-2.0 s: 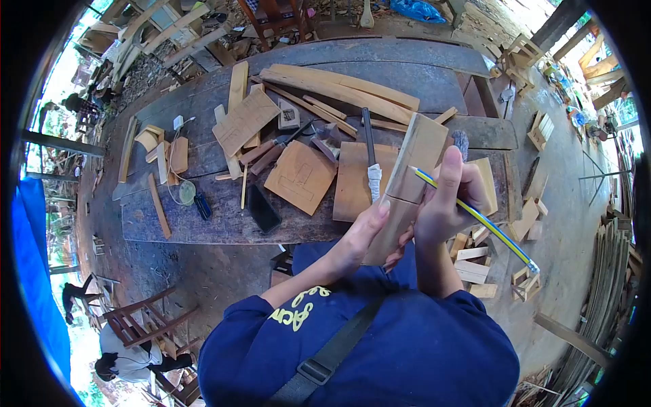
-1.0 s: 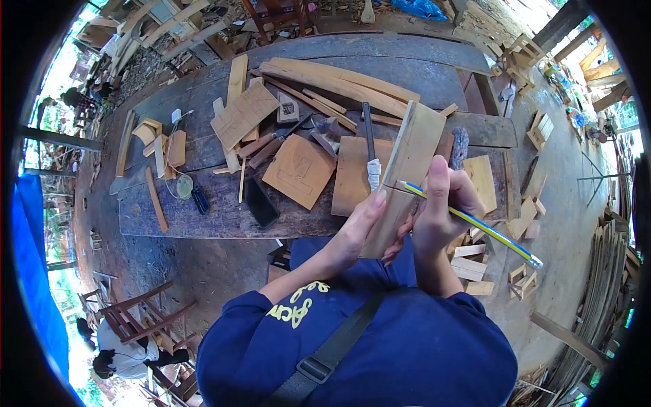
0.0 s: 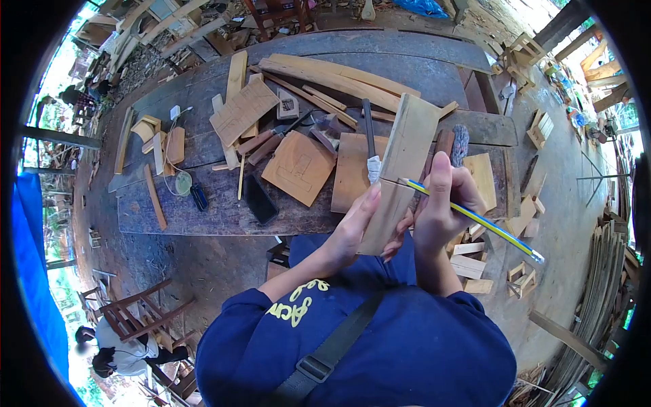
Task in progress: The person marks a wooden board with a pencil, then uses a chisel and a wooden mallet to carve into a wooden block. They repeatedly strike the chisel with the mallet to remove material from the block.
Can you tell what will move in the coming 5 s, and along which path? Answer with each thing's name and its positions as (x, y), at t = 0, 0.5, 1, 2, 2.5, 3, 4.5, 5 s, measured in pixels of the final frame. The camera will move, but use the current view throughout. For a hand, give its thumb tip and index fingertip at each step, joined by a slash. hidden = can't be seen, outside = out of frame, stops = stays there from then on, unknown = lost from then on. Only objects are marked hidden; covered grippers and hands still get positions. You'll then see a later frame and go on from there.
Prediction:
pale rectangular wooden board: (400, 175) (396, 172) (397, 172) (412, 186) (413, 189) hidden (410, 187) (407, 184)
yellow and blue striped pencil: (475, 216) (477, 214) (479, 212) (504, 191) stops
left hand: (373, 185)/(407, 187) (369, 181)/(404, 184) (365, 180)/(405, 185) (387, 198)/(418, 209) (387, 200)/(418, 209) unknown
right hand: (439, 157)/(431, 191) (444, 156)/(437, 190) (459, 161)/(440, 185) (467, 105)/(456, 136) (466, 105)/(455, 132) (465, 106)/(455, 126) (481, 111)/(464, 136) (476, 112)/(462, 135)

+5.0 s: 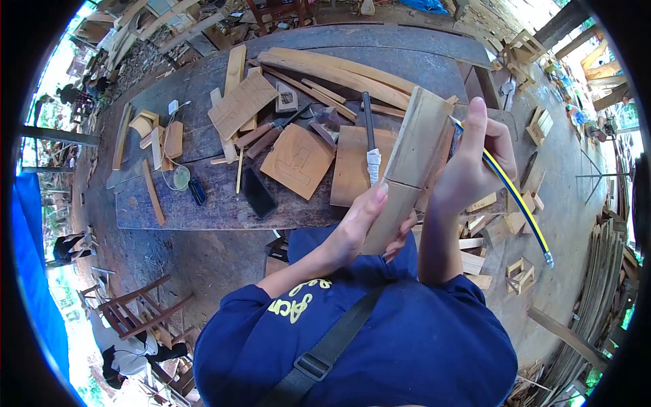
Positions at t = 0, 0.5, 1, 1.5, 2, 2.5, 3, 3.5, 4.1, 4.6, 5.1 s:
pale rectangular wooden board: (409, 173) (406, 170) (399, 171) (390, 166) (387, 165) (386, 164) (382, 163) (380, 162) (389, 164) (376, 162) (377, 164)
yellow and blue striped pencil: (510, 184) (503, 190) (496, 197) (483, 202) (478, 212) (474, 214) (472, 211) (471, 211) (470, 221) (453, 232) (453, 232)
left hand: (379, 184)/(413, 196) (377, 183)/(411, 188) (371, 181)/(407, 182) (362, 174)/(402, 177) (358, 171)/(398, 185) (356, 171)/(396, 181) (355, 169)/(395, 180) (353, 170)/(394, 179) (356, 172)/(404, 179) (347, 177)/(399, 208) (346, 175)/(399, 208)
right hand: (479, 101)/(465, 124) (472, 109)/(457, 133) (460, 116)/(447, 144) (442, 128)/(431, 153) (431, 138)/(424, 167) (427, 145)/(421, 172) (424, 143)/(418, 171) (424, 141)/(418, 168) (457, 160)/(439, 176) (424, 161)/(412, 176) (419, 161)/(409, 177)

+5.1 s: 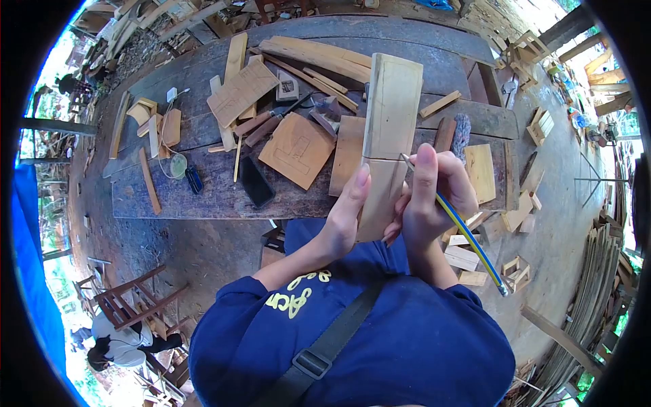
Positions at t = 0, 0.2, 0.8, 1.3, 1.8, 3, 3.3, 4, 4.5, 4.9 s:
pale rectangular wooden board: (389, 149) (375, 147) (257, 183) (219, 188) stops
yellow and blue striped pencil: (461, 224) (467, 216) (410, 154) (404, 154) stops
chisel with dark brown wooden handle: (271, 124) (271, 124) (271, 124) (271, 124) (274, 119) (304, 187) (300, 185) (299, 181) (303, 175) (298, 177)
left hand: (351, 163)/(404, 198) (357, 153)/(392, 178) (252, 185)/(262, 190) (218, 190)/(219, 192) (265, 140)/(255, 130) (302, 172)/(264, 142) (298, 171)/(265, 134) (302, 172)/(267, 135) unknown
right hand: (427, 151)/(415, 167) (450, 150)/(425, 166) (408, 161)/(413, 168) (371, 160)/(384, 148) (337, 159)/(338, 142) (296, 192)/(304, 199) (293, 183)/(298, 193) (295, 173)/(295, 186) (297, 171)/(300, 183) (294, 172)/(294, 184)

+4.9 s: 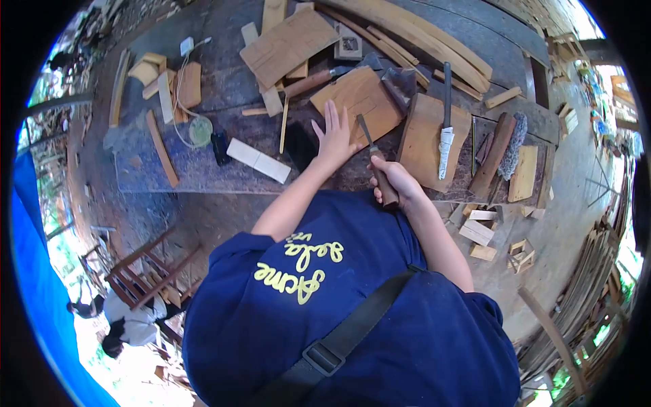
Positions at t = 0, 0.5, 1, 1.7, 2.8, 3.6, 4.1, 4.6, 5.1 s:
chisel with dark brown wooden handle: (378, 164) (367, 162) (371, 161) (374, 155) (384, 147) (385, 126) stops
brown wooden club mallet: (493, 156) (493, 156) (496, 153) (494, 153) (501, 190) (426, 147) (454, 143) (485, 154) (511, 172)
left hand: (359, 150)/(340, 106) (379, 185)/(401, 155) (382, 178)/(382, 168) (377, 170)/(384, 165) (383, 167)/(391, 154) (385, 145)/(389, 136) (388, 151)/(387, 143) stops
right hand: (374, 157)/(370, 169) (384, 155)/(369, 164) (488, 169)/(494, 169) (480, 170)/(489, 171) (425, 225)/(465, 214) (411, 202)/(438, 187) (420, 203)/(450, 191) (417, 209)/(450, 194) (423, 204)/(454, 193)

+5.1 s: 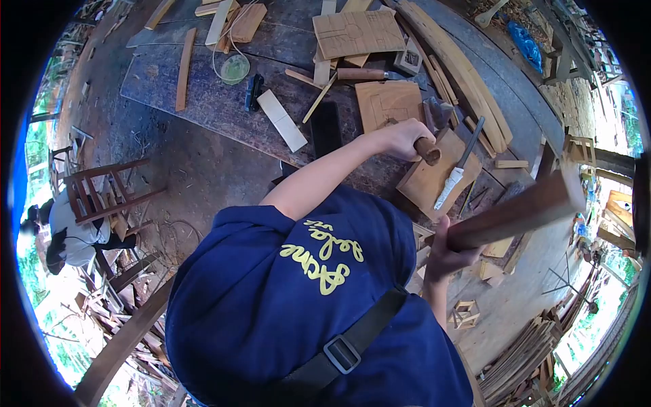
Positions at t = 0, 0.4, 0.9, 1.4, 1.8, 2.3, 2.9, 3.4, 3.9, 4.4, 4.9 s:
brown wooden club mallet: (516, 214) (518, 221) (488, 208) (447, 172) (479, 195) (446, 169) (481, 183) (519, 202) (521, 240) (494, 221) (431, 161)
left hand: (415, 158)/(421, 153) (417, 156)/(422, 150) (415, 160)/(422, 154) (415, 154)/(422, 149) (416, 153)/(424, 148) (416, 152)/(424, 147) (416, 156)/(425, 150) (416, 152)/(423, 147) (416, 150)/(423, 142) (418, 150)/(428, 143) (429, 151)/(436, 141)
right hand: (437, 213)/(466, 213) (443, 214)/(468, 215) (427, 216)/(449, 216) (429, 211)/(449, 212) (434, 214)/(450, 218) (424, 204)/(445, 204) (437, 212)/(460, 213) (451, 211)/(471, 215) (438, 217)/(462, 218) (437, 213)/(458, 213) (423, 206)/(445, 210)

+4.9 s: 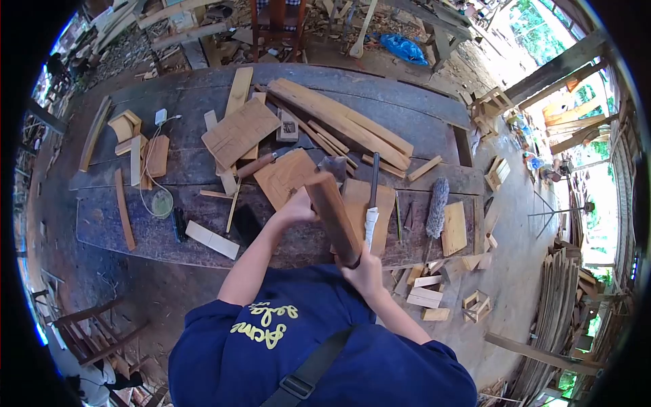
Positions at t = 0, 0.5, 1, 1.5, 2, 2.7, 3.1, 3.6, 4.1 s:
chisel with dark brown wooden handle: (308, 203) (311, 203) (314, 203) (299, 207) (296, 207) (298, 207) (298, 203) (300, 204) (304, 213)
brown wooden club mallet: (334, 218) (423, 218) (418, 226) stops
black smartphone: (247, 224) (247, 224) (247, 224) (248, 228) (246, 224) (181, 180) stops
left hand: (325, 212)/(327, 201) (317, 214)/(320, 206) (323, 216)/(323, 206) (259, 228)/(236, 218) (263, 226)/(222, 216) (198, 172)/(169, 167) (293, 213)/(271, 178) unknown
right hand: (341, 258)/(362, 251) (405, 240)/(419, 245) (362, 212)/(364, 204) (301, 215)/(309, 202) (299, 215)/(306, 202) (307, 225)/(315, 207) (299, 222)/(313, 205) (300, 210)/(302, 210) (300, 216)/(305, 223)

